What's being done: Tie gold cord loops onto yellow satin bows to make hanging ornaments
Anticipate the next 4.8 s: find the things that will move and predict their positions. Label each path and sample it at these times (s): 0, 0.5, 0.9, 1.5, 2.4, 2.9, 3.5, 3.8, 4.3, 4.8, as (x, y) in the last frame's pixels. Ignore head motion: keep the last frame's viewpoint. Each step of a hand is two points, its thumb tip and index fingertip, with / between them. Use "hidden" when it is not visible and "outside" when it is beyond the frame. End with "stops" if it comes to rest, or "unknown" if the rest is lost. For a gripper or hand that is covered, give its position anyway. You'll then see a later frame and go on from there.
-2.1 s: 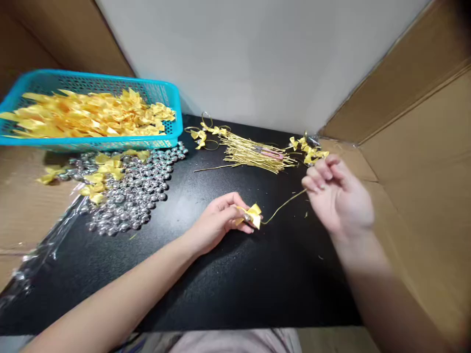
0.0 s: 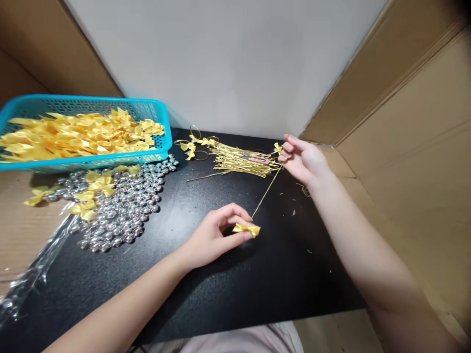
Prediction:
yellow satin bow with silver bell: (247, 230) (242, 232) (239, 233) (236, 234) (236, 234) (238, 236) (240, 235) (241, 234) (240, 236) (243, 246)
thin gold cord: (267, 192) (242, 197) (234, 197) (236, 197) (236, 197) (236, 197) (237, 195) (237, 194) (237, 193) (238, 209)
left hand: (250, 233)/(248, 227) (229, 241)/(227, 234) (240, 267)/(239, 238) (223, 275)/(237, 240) (227, 242)/(230, 240) (232, 246)/(234, 239) (235, 245)/(244, 236) (235, 244)/(243, 237) (234, 243)/(243, 239) (239, 253)/(246, 250)
right hand: (284, 133)/(289, 135) (258, 147)/(263, 148) (240, 155)/(237, 155) (251, 243)/(239, 235) (243, 244)/(238, 236) (237, 247)/(238, 235) (240, 228)/(236, 228) (235, 224)/(237, 227) (234, 223)/(236, 226) (238, 181)/(238, 183)

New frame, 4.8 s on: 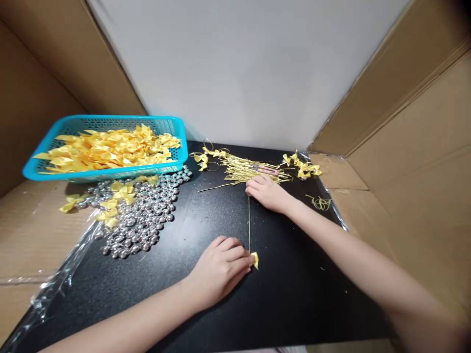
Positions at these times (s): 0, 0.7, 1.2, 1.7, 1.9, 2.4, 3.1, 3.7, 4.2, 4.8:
yellow satin bow with silver bell: (255, 259) (255, 261) (254, 273) stops
thin gold cord: (249, 221) (249, 231) stops
gold wire tie: (216, 186) (216, 186) (206, 193) (257, 144) (278, 157) (244, 192) (247, 205) (252, 199) (256, 197) (258, 180)
left hand: (250, 266)/(257, 263) (251, 268)/(257, 264) (254, 282)/(258, 258) (255, 218)/(260, 204) (260, 172)/(265, 168) (222, 167)/(210, 200) (236, 195)/(229, 221) (243, 194)/(240, 215) (241, 193)/(238, 215) (237, 174)/(243, 173)
right hand: (248, 192)/(248, 194) (247, 172)/(244, 175) (207, 189)/(210, 192) (256, 137)/(260, 136) (302, 131)/(304, 124) (276, 165)/(267, 174) (258, 203)/(271, 217) (261, 197)/(272, 212) (265, 190)/(264, 197) (270, 186)/(266, 198)

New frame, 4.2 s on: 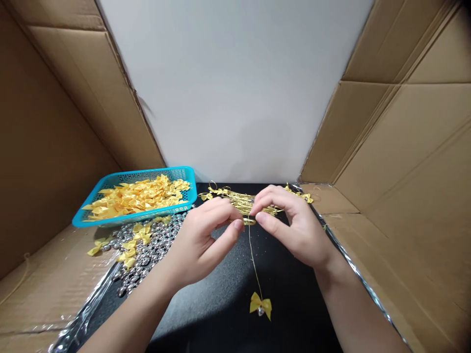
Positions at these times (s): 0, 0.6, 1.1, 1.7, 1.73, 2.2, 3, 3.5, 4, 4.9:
gold wire tie: (248, 222) (248, 211) (249, 193) (240, 210) (240, 210) (246, 228) (256, 263) (256, 273) (251, 273) (265, 276)
left hand: (239, 221)/(239, 237) (236, 208)/(240, 207) (246, 213)/(243, 220) (240, 210)/(234, 225) (240, 210)/(234, 224) (247, 225)/(244, 233) (255, 258)/(254, 267) (252, 265)/(253, 274) (254, 263)/(253, 274) (254, 271)/(257, 272)
right hand: (254, 217)/(254, 222) (259, 214)/(257, 223) (249, 210)/(248, 215) (245, 216)/(242, 220) (246, 216)/(242, 218) (253, 227)/(253, 232) (257, 261)/(256, 266) (257, 264)/(255, 269) (259, 264)/(255, 266) (260, 262)/(262, 271)

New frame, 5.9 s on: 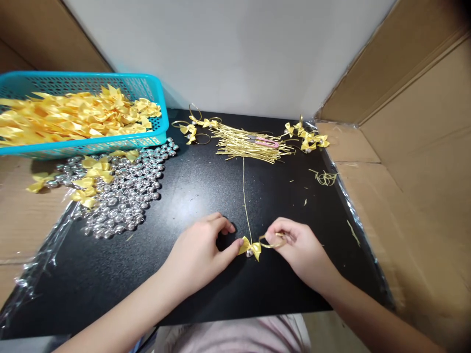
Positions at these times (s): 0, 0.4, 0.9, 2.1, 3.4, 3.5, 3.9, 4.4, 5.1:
yellow satin bow with silver bell: (249, 248) (253, 249) (255, 213) (250, 214) stops
gold wire tie: (272, 241) (261, 273) (257, 228) (256, 226) (252, 223) (252, 223) (257, 227) (253, 224) (247, 222)
left hand: (241, 240)/(235, 237) (243, 244)/(240, 247) (252, 216)/(243, 221) (253, 219)/(241, 207) (255, 221)/(250, 217) (255, 221)/(250, 216) (255, 224)/(254, 208) (256, 221)/(250, 218) (254, 219)/(248, 220)
right hand: (264, 236)/(267, 245) (261, 264)/(260, 270) (257, 222)/(258, 227) (258, 215)/(257, 223) (255, 218)/(257, 224) (254, 217)/(256, 223) (256, 217)/(257, 222) (255, 216)/(256, 221) (264, 216)/(264, 213)

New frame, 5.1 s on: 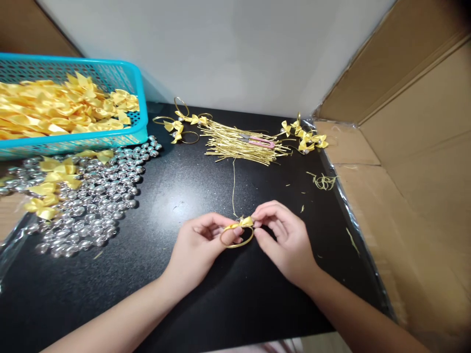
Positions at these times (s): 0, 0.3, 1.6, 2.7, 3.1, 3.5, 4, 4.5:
yellow satin bow with silver bell: (241, 224) (232, 220) (235, 229) (211, 198) (182, 178) (190, 179) (156, 174) (125, 155)
thin gold cord: (234, 188) (234, 188) (230, 190) (246, 248) (230, 228) (217, 220) (196, 206) (201, 217)
gold wire tie: (237, 236) (227, 227) (250, 245) (204, 193) (171, 175) (184, 204) (122, 188) (105, 163)
left hand: (245, 233)/(239, 232) (239, 226)/(232, 228) (234, 241)/(239, 248) (211, 204)/(210, 204) (186, 184)/(181, 186) (193, 196)/(171, 199) (155, 185)/(136, 194) (127, 175)/(101, 168)
right hand: (257, 228)/(256, 226) (256, 243)/(243, 241) (237, 228)/(241, 235) outside/(299, 336) (308, 253)/(308, 264) (246, 208)/(179, 218) (252, 193)/(245, 200) (265, 216)/(255, 221)

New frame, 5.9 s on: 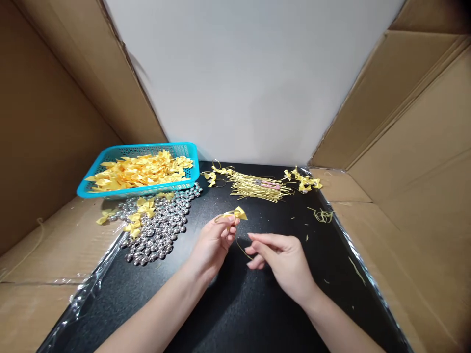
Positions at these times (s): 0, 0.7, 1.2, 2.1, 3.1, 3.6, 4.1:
yellow satin bow with silver bell: (237, 214) (246, 224) (247, 226) (249, 228) (251, 230) stops
thin gold cord: (244, 252) (246, 250) (248, 249) (252, 252) (253, 251) (255, 249) hidden
gold wire tie: (224, 217) (235, 226) (237, 227) (238, 229) (236, 232) (238, 236) (243, 236)
left hand: (236, 219)/(230, 219) (249, 229)/(244, 230) (250, 230)/(245, 230) (252, 233)/(247, 233) (253, 239)/(248, 238) stops
right hand: (252, 242)/(249, 237) (255, 233)/(255, 236) (259, 235)/(256, 237) (259, 235)/(257, 239) (259, 236)/(256, 240) (259, 236)/(257, 241) (254, 233)/(255, 238)

